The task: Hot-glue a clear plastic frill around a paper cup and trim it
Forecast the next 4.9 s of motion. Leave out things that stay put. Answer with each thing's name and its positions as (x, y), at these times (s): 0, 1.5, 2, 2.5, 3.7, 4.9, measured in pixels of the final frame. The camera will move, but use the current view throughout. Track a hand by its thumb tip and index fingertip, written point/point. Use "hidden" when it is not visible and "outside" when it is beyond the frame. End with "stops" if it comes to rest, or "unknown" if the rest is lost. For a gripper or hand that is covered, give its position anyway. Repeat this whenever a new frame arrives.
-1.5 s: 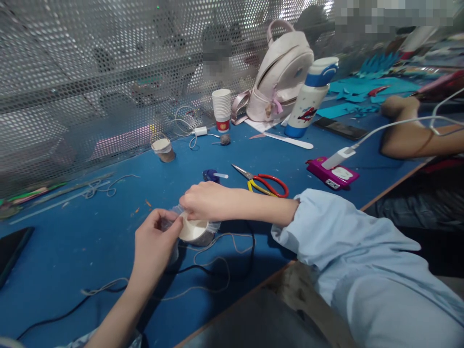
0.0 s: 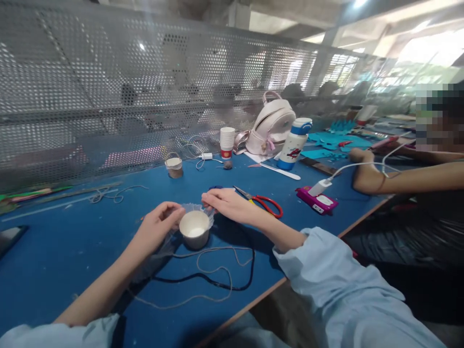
blue hot glue gun: (216, 189) (216, 189) (219, 197) (216, 196) (217, 232) (201, 236)
clear pleated plastic frill: (181, 212) (177, 218) hidden hidden (177, 230) (180, 236)
left hand: (187, 208)/(183, 210) (169, 236)/(162, 225) unknown
right hand: (201, 194)/(203, 207) (223, 209)/(234, 222) (218, 206)/(224, 204) (214, 205)/(218, 202) (225, 237)/(227, 234) (220, 231)/(221, 238)

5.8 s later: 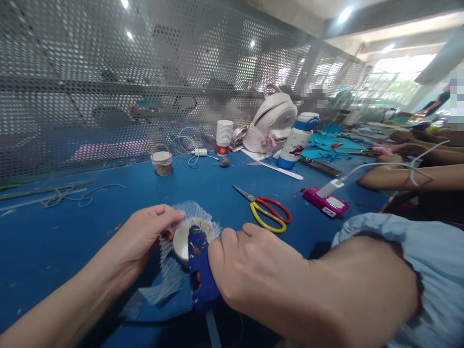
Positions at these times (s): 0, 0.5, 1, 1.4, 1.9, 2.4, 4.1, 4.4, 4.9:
blue hot glue gun: (201, 268) (195, 274) (197, 268) (197, 271) (193, 274) (194, 281) (225, 196) (228, 191) (228, 191)
left hand: (189, 210)/(178, 224) (189, 209)/(177, 224) (191, 213)/(179, 224) (193, 213)/(179, 225) (191, 212)/(176, 226) (190, 209)/(175, 227) (186, 212)/(177, 234) stops
right hand: (226, 255)/(226, 266) (224, 260)/(222, 272) (229, 263)/(222, 271) (232, 270)/(222, 275) (218, 265)/(220, 274) (221, 262)/(223, 273) (220, 201)/(226, 211) (230, 218)/(233, 215) (228, 216)/(219, 211)

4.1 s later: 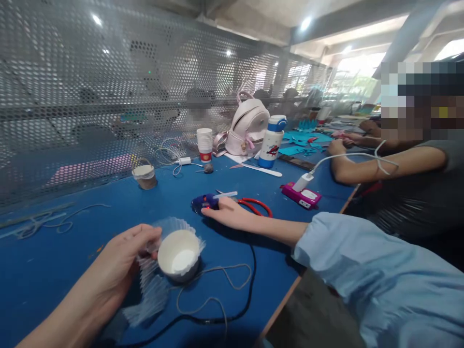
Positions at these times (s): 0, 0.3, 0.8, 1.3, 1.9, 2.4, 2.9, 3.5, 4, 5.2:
clear pleated plastic frill: (150, 271) (149, 271) (148, 277) (152, 275) (156, 279) (156, 279) (156, 281) (159, 289) (157, 290) (155, 290)
left hand: (165, 224)/(158, 247) (163, 225)/(156, 249) (165, 229)/(156, 248) (162, 229)/(155, 249) (164, 230)/(155, 249) (163, 230)/(155, 249) (163, 233)/(155, 251) (167, 241)/(151, 256) (168, 240)/(155, 254) (170, 243)/(157, 247)
right hand: (202, 208)/(209, 216) (213, 223)/(217, 219) (202, 223)/(194, 218) (185, 237)/(170, 219) (182, 234)/(172, 228) (182, 240)/(174, 232) (173, 238)/(178, 237) (176, 232)/(177, 229) (171, 238)/(174, 234) (193, 237)/(186, 228)

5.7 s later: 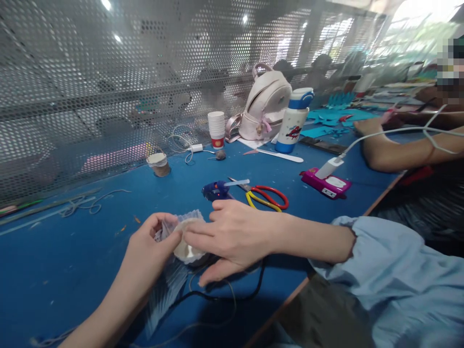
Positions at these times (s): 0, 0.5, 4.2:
clear pleated plastic frill: (174, 267) (175, 269) (171, 241)
short paper cup with white inside: (191, 244) (192, 245) (196, 236)
left hand: (185, 226)/(177, 222) (185, 225)/(179, 222) (174, 255)/(168, 268)
right hand: (194, 285)/(197, 240) (197, 301)/(201, 242) unknown

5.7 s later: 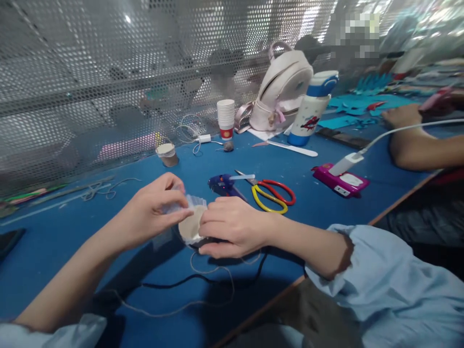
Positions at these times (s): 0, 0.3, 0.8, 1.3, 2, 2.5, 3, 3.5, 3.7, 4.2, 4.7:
blue hot glue gun: (223, 185) (223, 185) (225, 186) (224, 182) (220, 215) (213, 219) (215, 221) (216, 217) (217, 214) stops
clear pleated plastic frill: (177, 206) (176, 203) (175, 205) (177, 209) (173, 221) (172, 222) (173, 223) (173, 222) (175, 207) (174, 220) (171, 220)
left hand: (189, 209)/(185, 215) (196, 200)/(185, 205) (197, 201)/(187, 204) (197, 200)/(187, 202) (198, 202)/(188, 206) (197, 202)/(188, 206) (197, 200)/(187, 205) (195, 202)/(186, 206) (188, 213)/(185, 202) (177, 214)/(168, 220) (187, 221)/(179, 205)
right hand: (197, 254)/(206, 237) (208, 259)/(200, 237) (235, 195)/(243, 193) (224, 191)/(226, 195) (228, 232)/(239, 230) (222, 234)/(234, 231) (222, 235)/(234, 231) (223, 229)/(234, 231) (219, 230)/(228, 230) (220, 230)/(228, 231) (220, 233)/(230, 233)

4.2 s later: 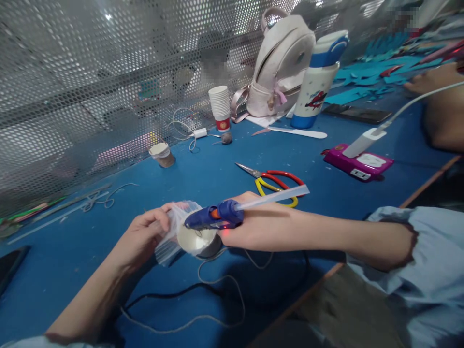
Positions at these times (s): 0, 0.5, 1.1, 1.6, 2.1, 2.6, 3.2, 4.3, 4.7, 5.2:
blue hot glue gun: (215, 217) (216, 217) (215, 227) (215, 225) (216, 230) (216, 238) (222, 230) (217, 227) (217, 226) (219, 230)
left hand: (175, 220)/(166, 227) (187, 226)/(179, 209) (187, 227)/(180, 209) (189, 225)/(182, 211) (190, 220)/(183, 209) (189, 220)/(184, 208) (179, 217)/(178, 210) (185, 218)/(183, 214) stops
right hand: (223, 235)/(232, 235) (223, 239)/(234, 238) (225, 237)/(232, 242) (220, 243)/(234, 243) (223, 244)/(231, 241) (224, 247)/(229, 240) (230, 244)/(244, 245) (222, 246)/(240, 246) (224, 245)/(239, 247) (224, 254)/(243, 250)

